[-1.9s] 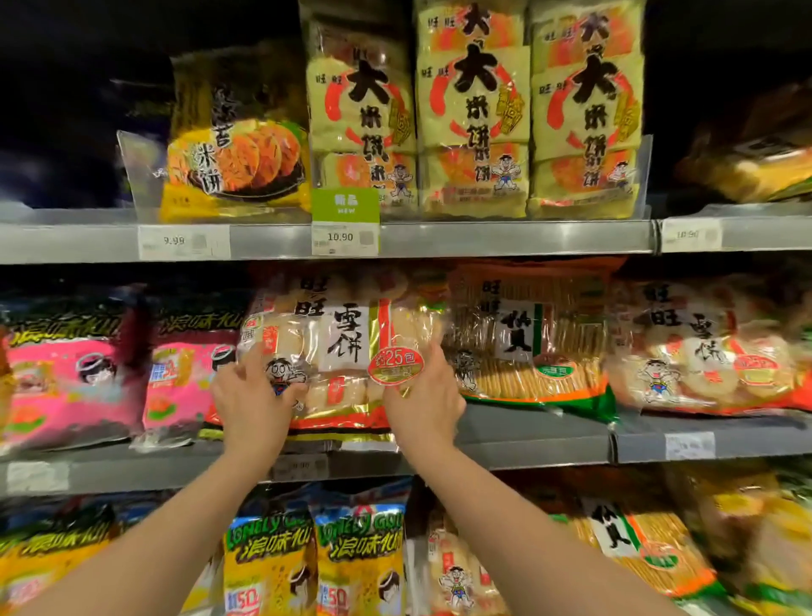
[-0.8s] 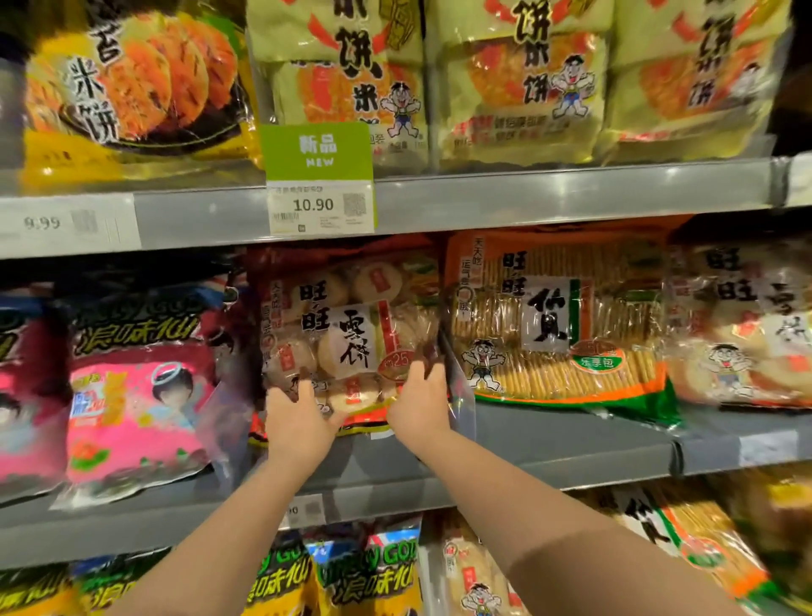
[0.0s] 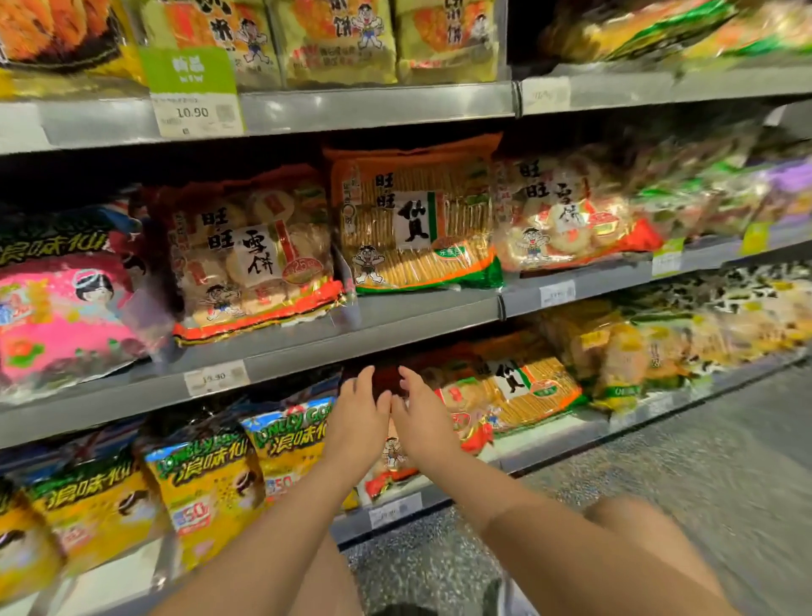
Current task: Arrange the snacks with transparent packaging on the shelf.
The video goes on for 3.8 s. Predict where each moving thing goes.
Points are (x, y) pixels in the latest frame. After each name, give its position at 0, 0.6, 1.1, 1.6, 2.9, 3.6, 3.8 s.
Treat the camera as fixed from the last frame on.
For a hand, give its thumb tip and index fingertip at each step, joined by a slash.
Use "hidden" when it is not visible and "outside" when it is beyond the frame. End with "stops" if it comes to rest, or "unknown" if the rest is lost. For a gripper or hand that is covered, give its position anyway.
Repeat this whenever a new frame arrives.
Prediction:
clear red-edged bag of round rice crackers: (447, 419) (447, 419) (424, 415) (434, 406) (406, 341) (222, 249) (250, 259)
left hand: (384, 388)/(369, 362) (422, 389)/(408, 390) (400, 435)/(372, 446) (412, 422)/(368, 418) (324, 347)/(295, 322) (175, 286)/(153, 264) (232, 331)/(190, 286)
right hand: (392, 390)/(399, 362) (450, 393)/(460, 386) (457, 426)/(491, 398) (470, 402)/(474, 377) (490, 287)/(492, 276) (263, 294)/(285, 242) (278, 306)/(298, 257)

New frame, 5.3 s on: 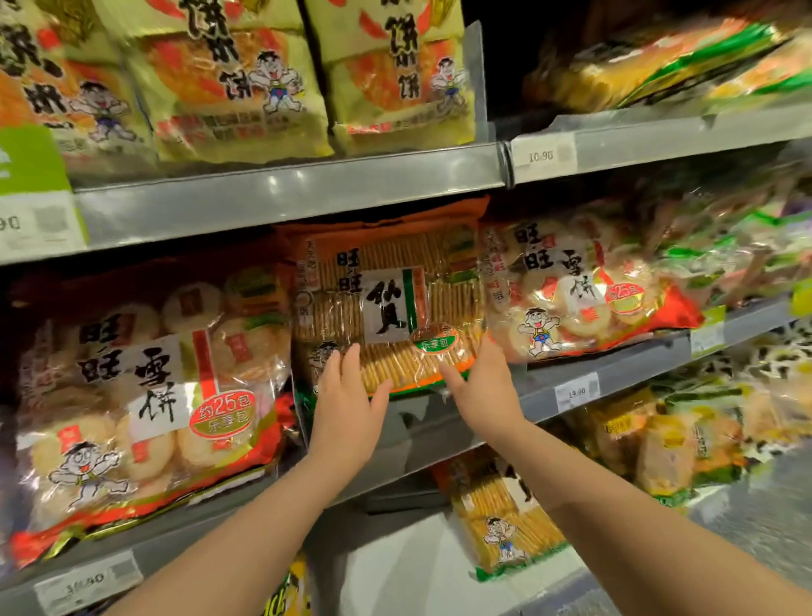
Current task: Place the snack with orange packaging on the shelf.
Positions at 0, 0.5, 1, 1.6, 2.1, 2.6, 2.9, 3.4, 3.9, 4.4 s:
orange and green bag of senbei crackers: (391, 305) (391, 307) (402, 317) (594, 393) (638, 573) outside (430, 568) (409, 553) stops
left hand: (386, 374)/(351, 336) (370, 379)/(320, 362) (420, 392)/(387, 346) (476, 461)/(430, 409) outside/(449, 540) outside outside/(330, 604) outside/(335, 591) outside/(346, 593) outside/(348, 591)
right hand: (437, 362)/(478, 332) (429, 327)/(474, 333) (440, 359)/(484, 317) (682, 488)/(795, 384) outside outside (492, 595)/(511, 532) (464, 573)/(489, 513) (451, 557)/(481, 504) (495, 587)/(497, 523)

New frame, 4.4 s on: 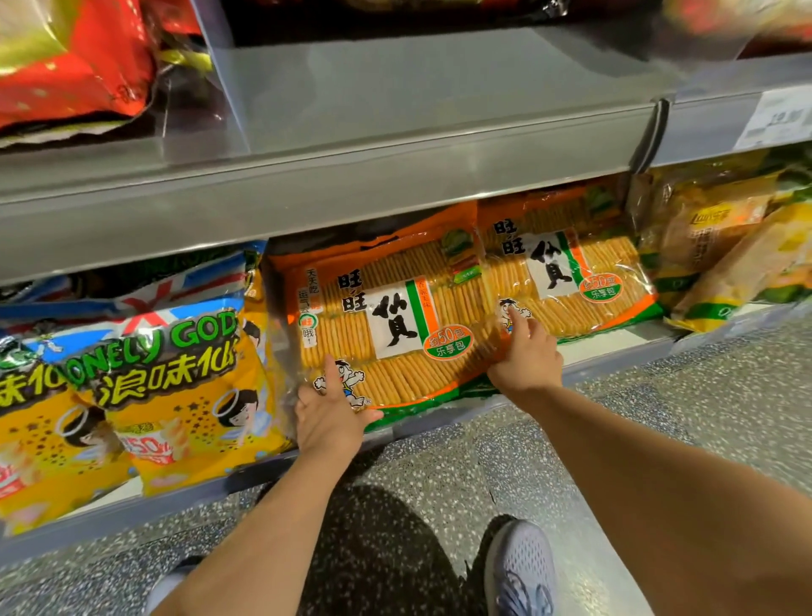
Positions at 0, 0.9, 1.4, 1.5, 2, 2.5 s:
orange and green bag of senbei crackers: (396, 320) (393, 305) (388, 347) stops
left hand: (378, 403)/(321, 351) (394, 375)/(369, 348) (265, 407)/(272, 429) (136, 446)/(171, 437) unknown
right hand: (497, 369)/(514, 308) (506, 354)/(499, 326) (438, 416)/(429, 411) (404, 474)/(399, 445) unknown

